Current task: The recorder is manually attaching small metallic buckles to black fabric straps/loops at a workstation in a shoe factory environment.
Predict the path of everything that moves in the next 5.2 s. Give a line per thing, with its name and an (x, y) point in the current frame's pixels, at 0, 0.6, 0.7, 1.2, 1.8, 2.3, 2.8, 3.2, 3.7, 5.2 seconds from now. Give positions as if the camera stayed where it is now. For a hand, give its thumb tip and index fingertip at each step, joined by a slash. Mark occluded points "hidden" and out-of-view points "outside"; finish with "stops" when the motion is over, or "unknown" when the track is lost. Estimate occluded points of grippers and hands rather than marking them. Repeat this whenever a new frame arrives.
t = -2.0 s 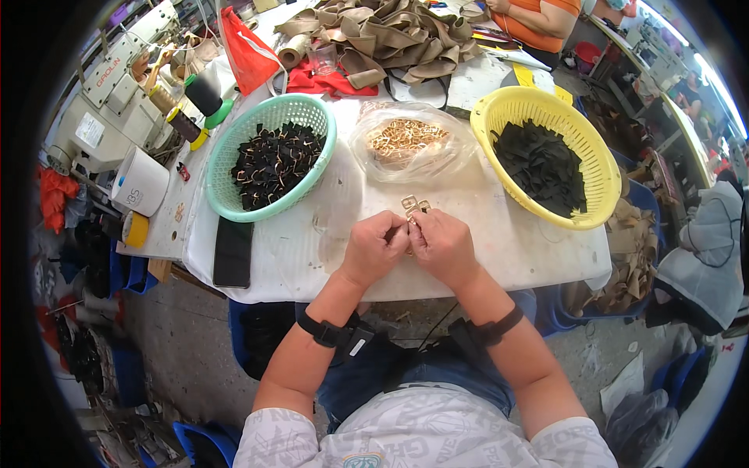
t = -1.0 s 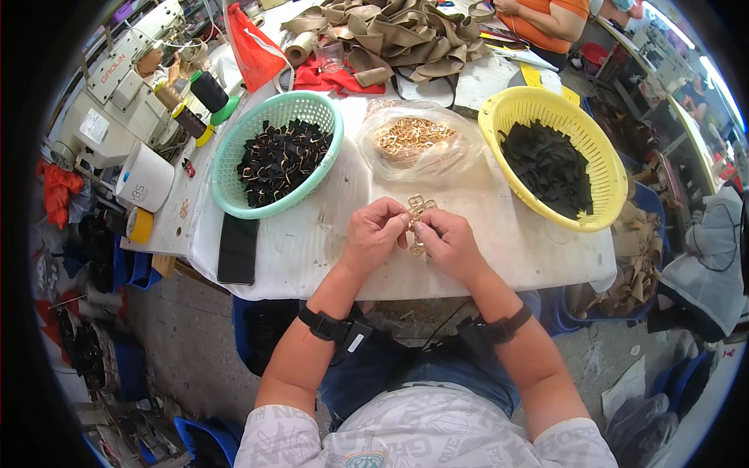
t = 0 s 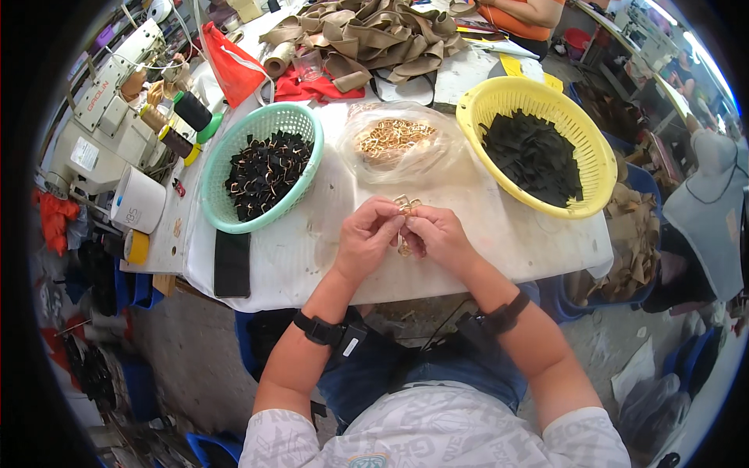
left hand: (401, 218)/(401, 215) (398, 215)/(400, 214) (397, 215)/(399, 211) (393, 215)/(397, 205) (395, 216)/(397, 211) (400, 224)/(400, 221) (399, 226)/(399, 224) (400, 230)/(401, 231) (392, 218)/(393, 218) (386, 215)/(393, 227)
right hand: (410, 222)/(404, 235) (406, 228)/(408, 226) (406, 228)/(408, 218) (405, 223)/(401, 208) (408, 216)/(398, 215) (409, 217)/(404, 214) (407, 222)/(402, 219) (408, 223)/(399, 220) (415, 214)/(410, 215) (405, 232)/(407, 210)

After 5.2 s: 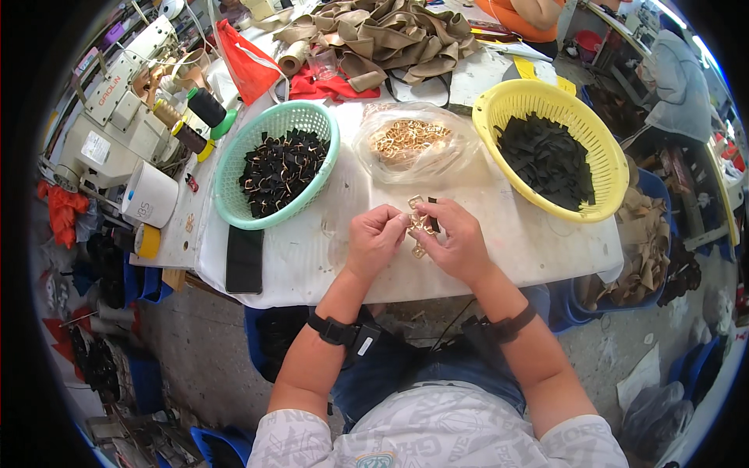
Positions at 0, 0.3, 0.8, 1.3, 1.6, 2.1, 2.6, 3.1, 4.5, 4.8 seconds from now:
small gold metal buckle: (412, 220) (410, 220) (416, 223) (418, 224) (418, 223) (408, 211) (402, 243) (395, 210) (416, 221) (417, 220)
short black fabric strap: (433, 220) (434, 225) (434, 229) (438, 231) (430, 229) (431, 205) (448, 209) (435, 222) stops
left hand: (401, 214)/(407, 226) (399, 215)/(409, 228) (408, 222)/(413, 226) (408, 217)/(415, 223) (411, 221)/(414, 226) (405, 213)/(407, 212) (399, 245)/(397, 238) (389, 211)/(393, 205) (411, 220)/(416, 225) (412, 220)/(417, 226)
right hand: (420, 232)/(422, 210) (421, 232)/(420, 215) (420, 233)/(420, 217) (423, 232)/(422, 215) (421, 230)/(421, 216) (433, 222)/(426, 208) (442, 206)/(441, 198) (426, 223)/(428, 214) (431, 215)/(424, 216) (431, 221)/(425, 217)

